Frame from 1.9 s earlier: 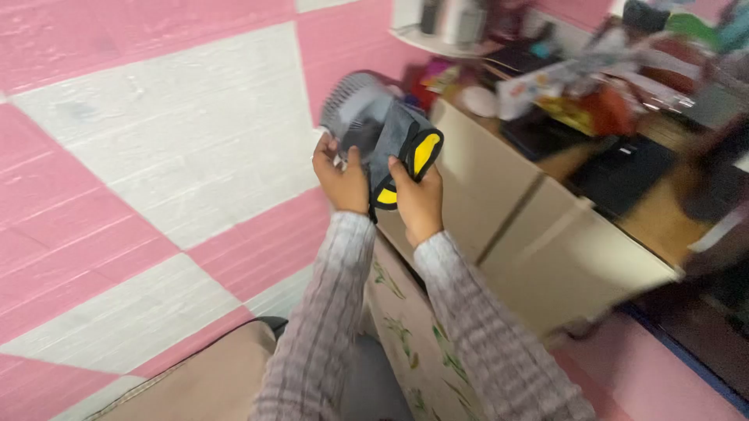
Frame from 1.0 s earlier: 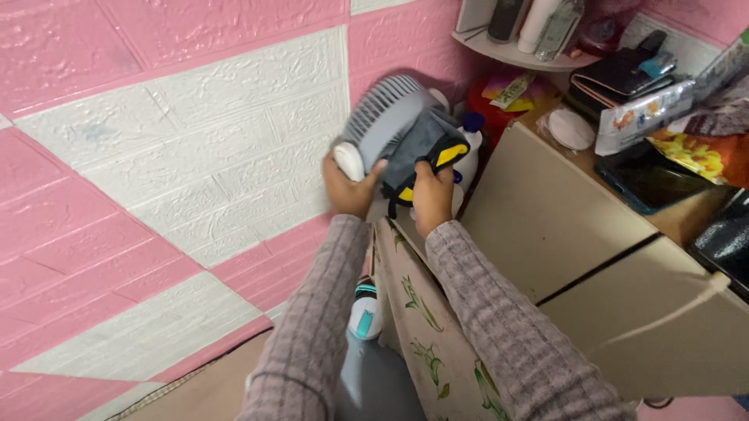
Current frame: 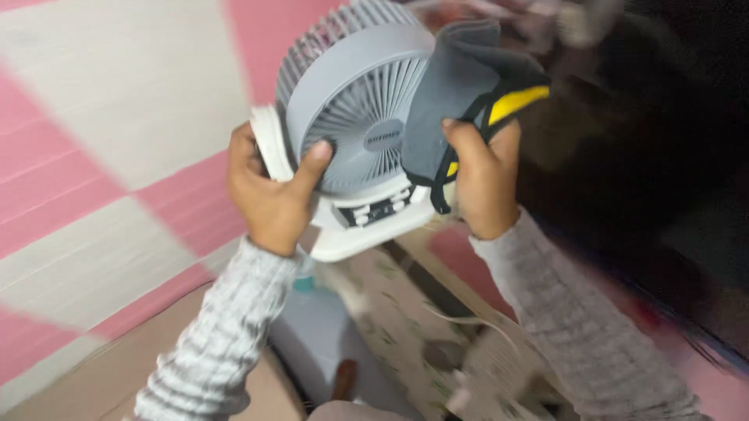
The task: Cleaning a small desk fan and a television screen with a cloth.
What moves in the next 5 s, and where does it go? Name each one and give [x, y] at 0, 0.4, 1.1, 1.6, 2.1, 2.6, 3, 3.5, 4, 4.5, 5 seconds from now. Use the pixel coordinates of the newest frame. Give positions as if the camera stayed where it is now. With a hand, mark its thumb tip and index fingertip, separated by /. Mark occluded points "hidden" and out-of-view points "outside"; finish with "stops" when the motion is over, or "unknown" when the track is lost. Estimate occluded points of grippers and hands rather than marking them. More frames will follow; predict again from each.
small grey and white desk fan: [363, 129] outside outside outside outside outside outside outside outside outside outside
grey and yellow cleaning cloth: [468, 99] outside outside [665, 397] outside outside outside [722, 339] outside outside outside
left hand: [325, 146]/[280, 123] [588, 265]/[554, 219] [709, 358]/[682, 309] [678, 345]/[668, 291] [698, 364]/[737, 281] [719, 375]/[740, 297] [713, 272]/[724, 260] [690, 248]/[713, 243] outside outside [738, 404]/outside
right hand: [452, 126]/[457, 104] [737, 331]/[741, 328] outside [638, 411]/[670, 381] outside outside outside [692, 358]/[686, 327] outside outside outside

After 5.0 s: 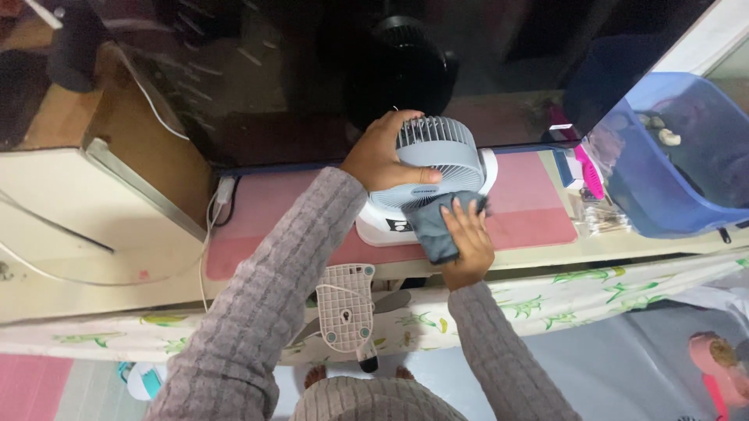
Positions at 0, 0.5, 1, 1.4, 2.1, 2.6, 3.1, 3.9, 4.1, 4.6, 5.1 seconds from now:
small grey and white desk fan: [431, 175] [380, 159] [371, 160] [372, 158] [398, 169] [417, 174] [430, 171] [415, 191] [412, 189] [407, 180] [405, 182]
grey and yellow cleaning cloth: [442, 225] [413, 219] [406, 221] [437, 214] [402, 219] [479, 159] [468, 117] [466, 190] [465, 200] [480, 153] [425, 118]
left hand: [435, 184]/[419, 116] [407, 187]/[406, 111] [402, 189]/[400, 113] [401, 186]/[397, 112] [421, 185]/[403, 111] [428, 173]/[410, 106] [460, 181]/[432, 101] [434, 197]/[419, 125] [429, 197]/[419, 127] [377, 133]/[358, 88] [353, 145]/[320, 109]
right hand: [445, 232]/[442, 208] [402, 239]/[402, 213] [391, 236]/[401, 205] [419, 239]/[415, 205] [393, 240]/[394, 211] [495, 162]/[501, 140] [483, 135]/[477, 114] [462, 193]/[462, 181] [459, 223]/[456, 202] [478, 161]/[478, 153] [423, 134]/[411, 145]

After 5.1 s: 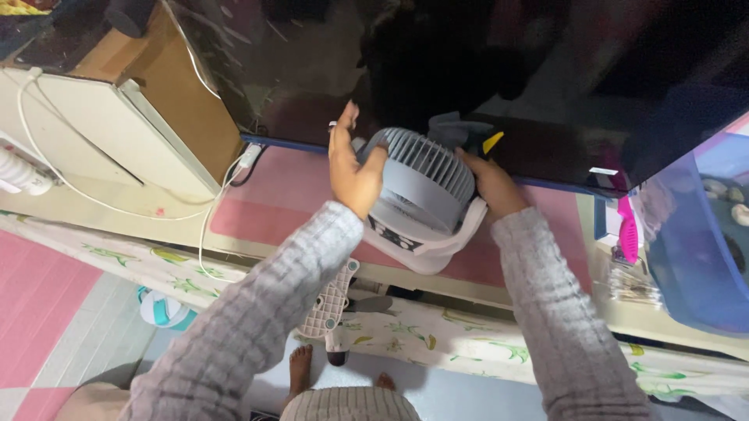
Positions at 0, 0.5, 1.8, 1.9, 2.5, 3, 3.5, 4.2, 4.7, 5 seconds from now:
small grey and white desk fan: [419, 196] [414, 198] [380, 185] [378, 181] [415, 199] [409, 201] [422, 195] [432, 185] [437, 204] [428, 196]
grey and yellow cleaning cloth: [465, 134] [486, 166] [432, 192] [428, 192] [514, 154] [453, 188] [506, 197] [479, 225] [418, 228] [406, 226]
left hand: [379, 146]/[353, 104] [339, 114]/[336, 87] [420, 151]/[339, 125] [411, 154]/[333, 121] [409, 207]/[410, 131] [408, 193]/[424, 122] [415, 208]/[419, 116] [414, 163]/[428, 113] [430, 227]/[429, 151] [430, 217]/[439, 144]
right hand: [458, 150]/[444, 159] [479, 175]/[465, 168] [418, 202]/[412, 195] [413, 218]/[416, 205] [507, 177]/[530, 150] [434, 210]/[432, 184] [496, 197]/[512, 174] [467, 240]/[474, 218] [403, 234]/[411, 223] [411, 242]/[403, 217]

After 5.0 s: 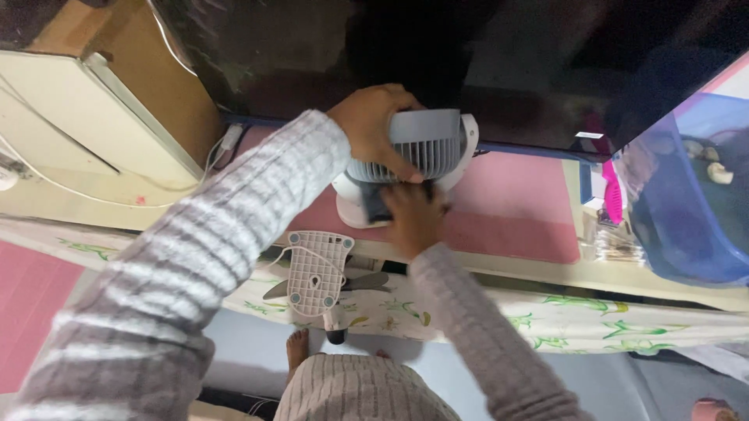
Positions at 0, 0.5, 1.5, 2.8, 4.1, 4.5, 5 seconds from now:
small grey and white desk fan: [410, 158] [403, 144] [405, 167] [406, 157] [408, 160] [407, 160] [405, 149]
grey and yellow cleaning cloth: [392, 199] [399, 183] [546, 137] [499, 166] [495, 145] [469, 195] [400, 217]
left hand: [413, 182]/[420, 108] [413, 156]/[411, 89] [413, 186]/[418, 123] [394, 182]/[417, 91] [434, 135]/[447, 102] [431, 156]/[448, 93] [444, 141]/[450, 94]
right hand: [398, 214]/[389, 189] [392, 205]/[386, 176] [541, 149]/[558, 129] [478, 176]/[480, 168] [500, 167]/[500, 144] [471, 196]/[481, 181] [373, 223]/[379, 212]

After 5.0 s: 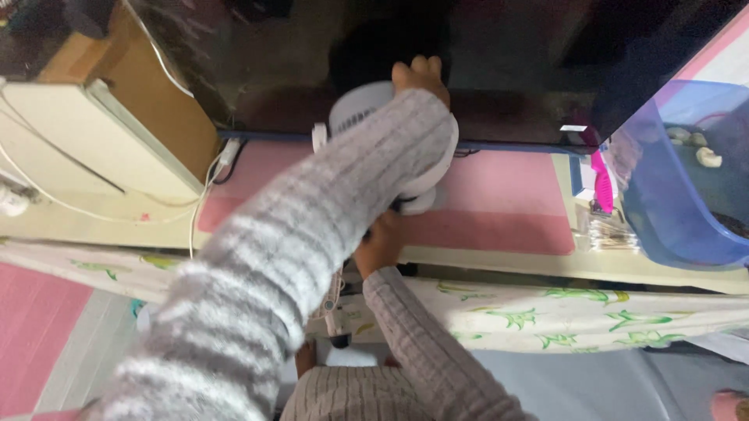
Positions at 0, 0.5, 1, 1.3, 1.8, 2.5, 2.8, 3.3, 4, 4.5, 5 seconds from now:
small grey and white desk fan: [386, 146] [387, 141] [384, 135] [361, 150] [356, 143] [398, 182] [381, 185] [391, 187] [385, 179] [383, 180] [384, 165]
grey and yellow cleaning cloth: [386, 214] [414, 205] [326, 202] [421, 160] [411, 185] [486, 149] [493, 151] [450, 206] [415, 132] [459, 233] [411, 218]
left hand: [422, 136]/[426, 91] [391, 163]/[362, 77] [388, 160]/[347, 77] [397, 151]/[351, 91] [332, 167]/[331, 138] [397, 213]/[395, 192] [382, 195]/[431, 98] [390, 191]/[406, 120] [411, 161]/[409, 88] [372, 185]/[388, 104] [367, 153]/[377, 100]
right hand: [360, 221]/[365, 210] [404, 219]/[412, 198] [334, 217]/[329, 193] [409, 178]/[431, 160] [409, 185]/[405, 174] [474, 163]/[460, 162] [477, 170]/[487, 158] [447, 225]/[449, 195] [436, 168]/[414, 109] [444, 243]/[459, 233] [388, 228]/[395, 202]

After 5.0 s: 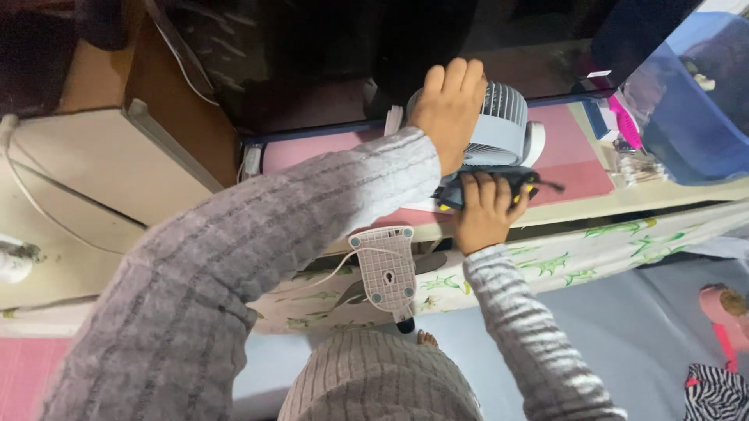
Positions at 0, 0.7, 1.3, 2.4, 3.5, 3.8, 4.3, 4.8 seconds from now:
small grey and white desk fan: [474, 138] [463, 147] [475, 142] [470, 135] [473, 139] [471, 140] [480, 143] [498, 146]
grey and yellow cleaning cloth: [486, 187] [484, 191] [535, 140] [466, 203] [405, 205] [473, 202] [507, 196] [557, 136]
left hand: [448, 131]/[467, 76] [455, 154]/[462, 79] [491, 119]/[448, 72] [482, 112]/[443, 47] [486, 115]/[447, 56] [483, 116]/[444, 55] [489, 130]/[464, 62] [500, 147]/[496, 74]
right hand: [461, 202]/[467, 175] [485, 219]/[473, 193] [523, 171]/[551, 135] [477, 236]/[459, 217] [395, 224]/[390, 202] [473, 232]/[468, 221] [517, 224]/[506, 195] [545, 143]/[544, 129]

